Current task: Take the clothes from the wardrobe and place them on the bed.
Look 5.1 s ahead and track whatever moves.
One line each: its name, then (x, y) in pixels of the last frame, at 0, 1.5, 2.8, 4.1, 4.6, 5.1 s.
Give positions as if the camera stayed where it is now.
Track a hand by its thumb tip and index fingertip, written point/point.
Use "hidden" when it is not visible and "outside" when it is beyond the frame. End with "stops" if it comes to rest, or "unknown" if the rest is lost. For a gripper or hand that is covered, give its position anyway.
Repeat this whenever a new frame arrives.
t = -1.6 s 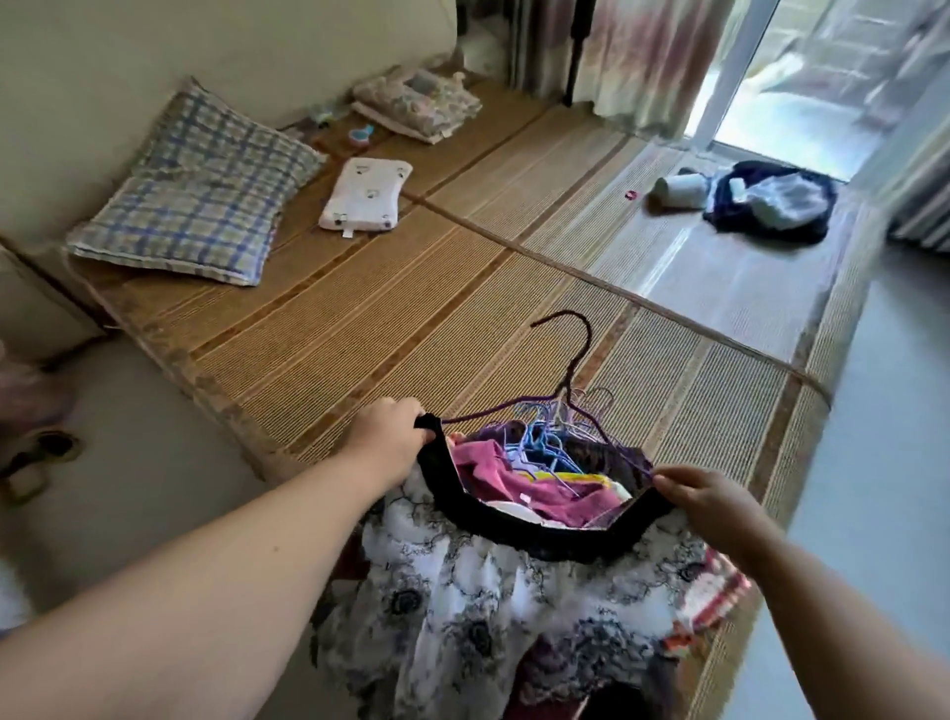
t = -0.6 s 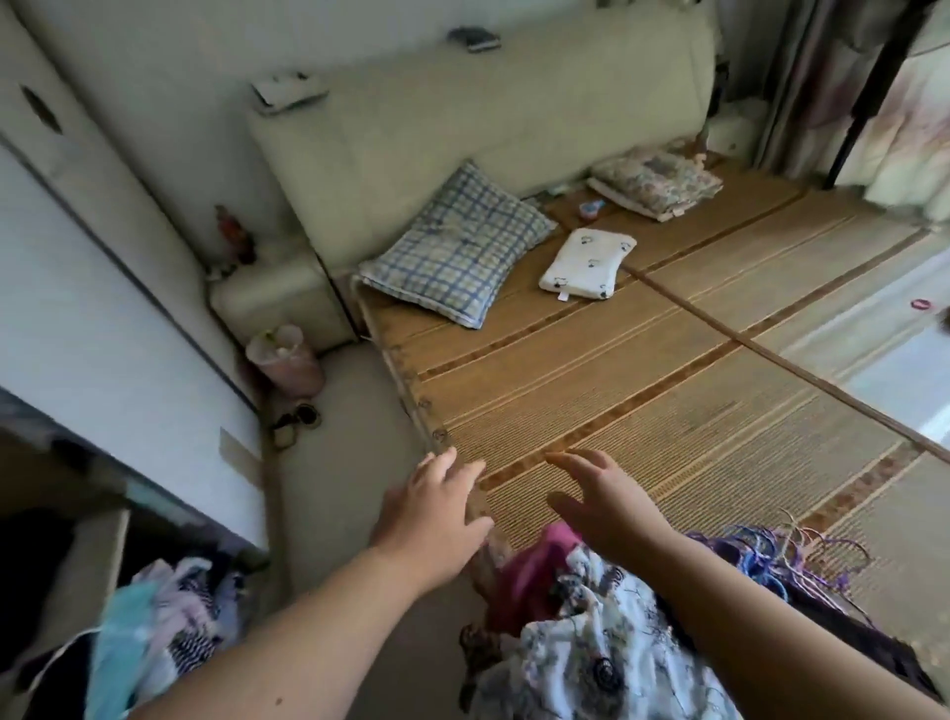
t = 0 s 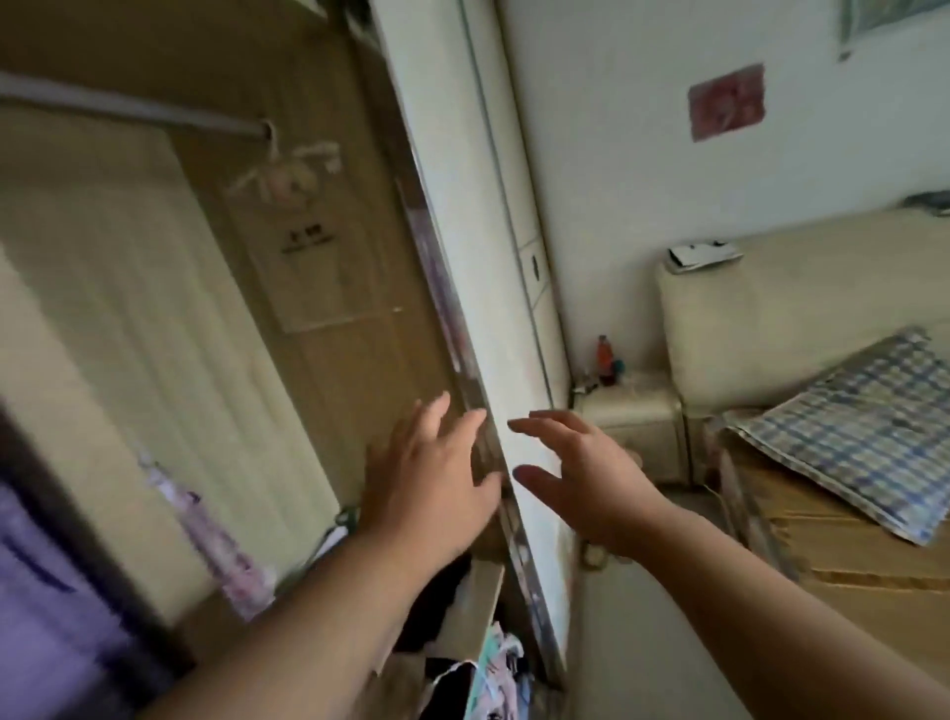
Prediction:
pink floral child's dress on hanger: (215, 542) (46, 402) (552, 384) (829, 568) (856, 547) (811, 529)
left hand: (502, 464)/(484, 395) outside (439, 298)/(418, 267) (722, 397)/(719, 406) (797, 416)/(788, 424) (833, 429)/(817, 437)
right hand: (512, 465)/(501, 417) outside (531, 267)/(530, 276) (933, 422)/(937, 439) outside (935, 514)/(925, 523)

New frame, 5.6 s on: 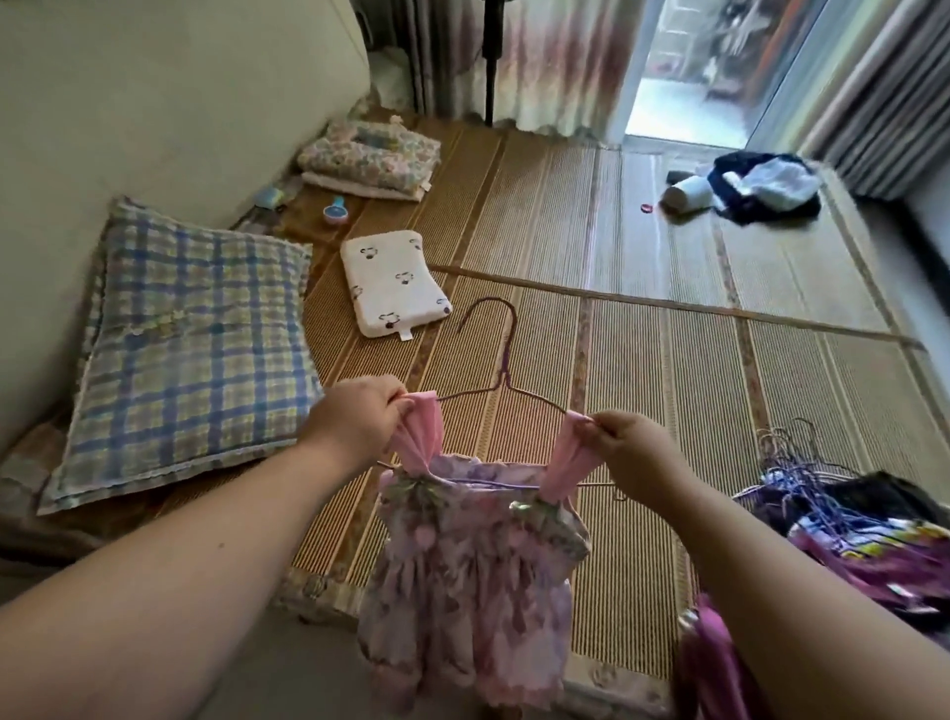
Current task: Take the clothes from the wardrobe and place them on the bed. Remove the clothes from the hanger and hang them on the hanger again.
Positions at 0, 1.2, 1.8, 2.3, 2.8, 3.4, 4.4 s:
white floral blouse with black neckline on hanger: hidden outside outside (848, 709) outside (865, 717) (226, 539)
pink floral child's dress on hanger: (475, 579) (494, 503) stops
left hand: (409, 389)/(404, 410) (542, 419)/(557, 385) (826, 563)/(831, 519) (855, 586)/(839, 546) (825, 573)/(797, 558) (842, 531)/(833, 528) outside
right hand: (577, 421)/(578, 447) (578, 435)/(591, 404) (919, 635)/(946, 598) outside outside outside (262, 365)/(263, 385)

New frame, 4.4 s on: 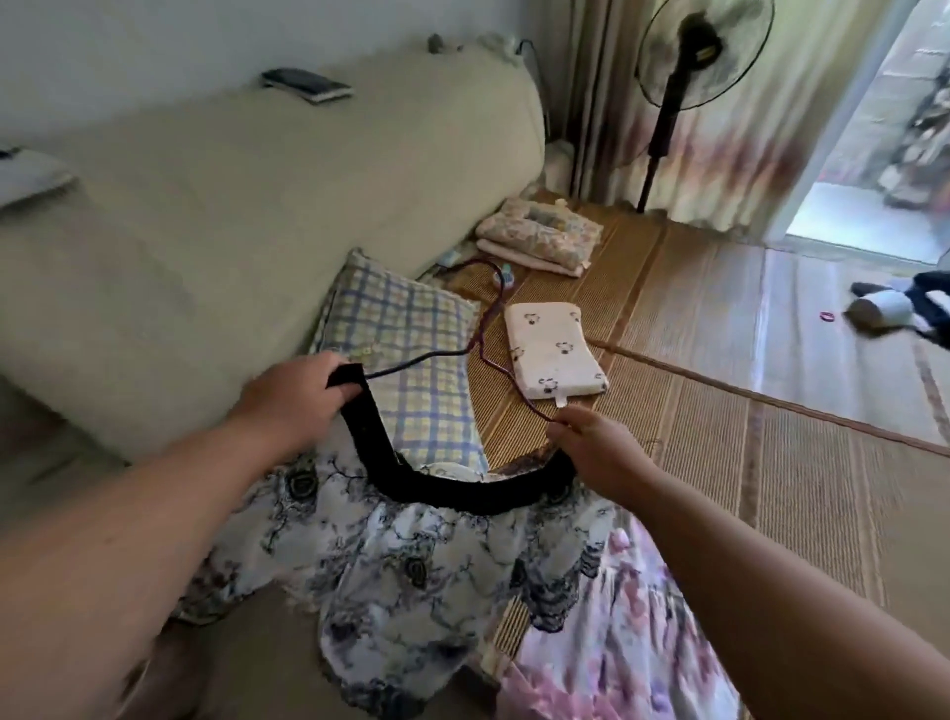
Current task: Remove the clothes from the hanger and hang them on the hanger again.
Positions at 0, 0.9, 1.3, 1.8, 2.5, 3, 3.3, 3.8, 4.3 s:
white floral blouse with black neckline on hanger: (416, 564) (455, 533) (498, 471) stops
left hand: (361, 379)/(352, 379) (434, 383)/(420, 368) (473, 412)/(464, 384) (688, 639)/(688, 561) outside outside outside outside outside
right hand: (546, 425)/(547, 443) (518, 400)/(518, 394) (528, 432)/(531, 405) (764, 688)/(768, 622) outside outside outside outside outside

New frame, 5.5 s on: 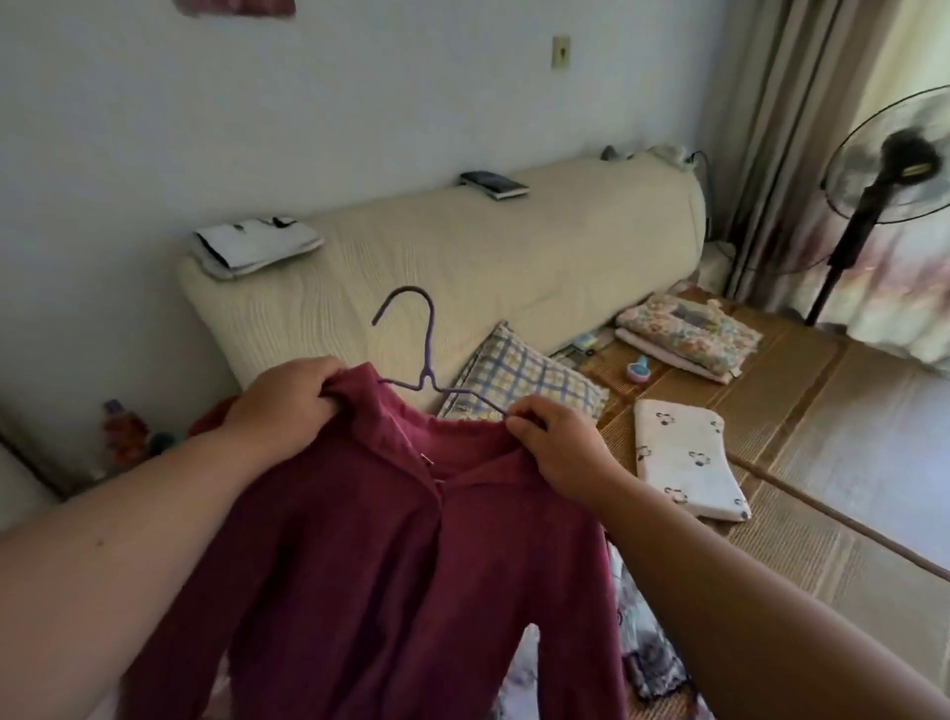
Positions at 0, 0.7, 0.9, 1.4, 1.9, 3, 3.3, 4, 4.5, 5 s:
white floral blouse with black neckline on hanger: (646, 638) (646, 638) (646, 638) (646, 638) (646, 638) (646, 638) (646, 638) (646, 638) (586, 638) (609, 658)
magenta collared shirt on hanger: (416, 572) (450, 502) (464, 504) (479, 527) (454, 508) stops
left hand: (344, 398)/(354, 388) (398, 355)/(407, 351) (424, 359)/(432, 357) (463, 392)/(466, 367) (568, 513)/(590, 487) outside outside (650, 607)/(662, 576) (617, 561)/(624, 571) (689, 641)/(701, 647)
right hand: (505, 417)/(505, 425) (488, 367)/(483, 369) (501, 374)/(496, 373) (499, 405)/(522, 386) (601, 559)/(636, 530) outside outside (672, 630)/(693, 604) (629, 614)/(650, 597) (722, 630)/(728, 613)

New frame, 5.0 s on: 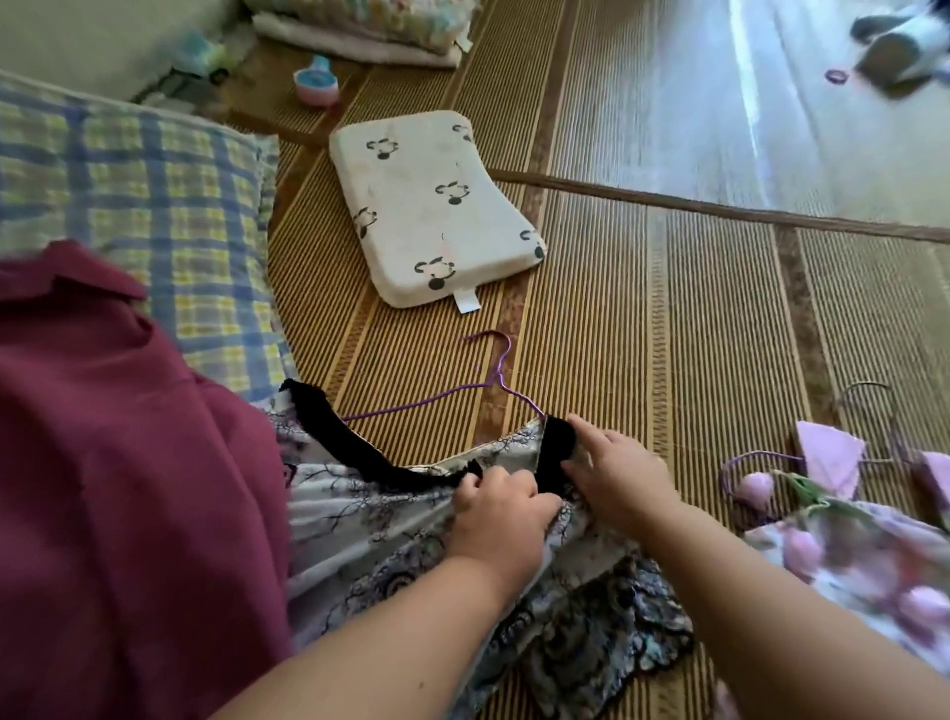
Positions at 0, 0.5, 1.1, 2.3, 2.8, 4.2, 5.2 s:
white floral blouse with black neckline on hanger: (430, 572) (484, 586) (453, 584) (456, 672) (476, 609) stops
left hand: (529, 514)/(548, 503) (473, 511)/(480, 455) outside/(352, 621) outside outside unknown
right hand: (566, 454)/(564, 417) (604, 434)/(602, 398) (477, 719)/(456, 708) outside outside unknown

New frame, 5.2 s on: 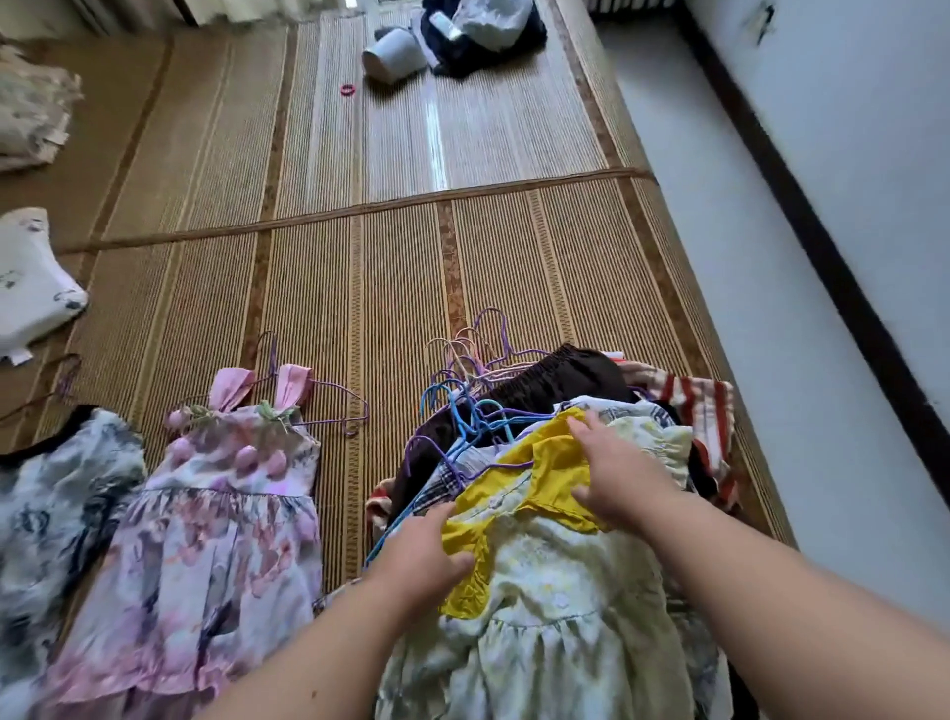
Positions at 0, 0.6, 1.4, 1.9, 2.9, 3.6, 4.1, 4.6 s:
pale dress with yellow collar on hanger: (549, 601) (529, 624) outside (61, 617) (219, 537) stops
plaid shirt on blue hanger: (609, 411) (609, 411) (609, 411) (609, 411) (609, 411) (609, 411) (609, 411) (546, 557)
left hand: (470, 549)/(452, 494) (416, 555)/(376, 500) outside outside (186, 531)/(187, 467) (384, 609)/(387, 522) (476, 505)/(447, 458) (429, 506)/(425, 496)
right hand: (570, 482)/(567, 411) (582, 469)/(585, 469) outside (193, 442)/(183, 446) (259, 481)/(249, 414) (582, 597)/(598, 513) (570, 432)/(560, 389) (589, 447)/(569, 418)

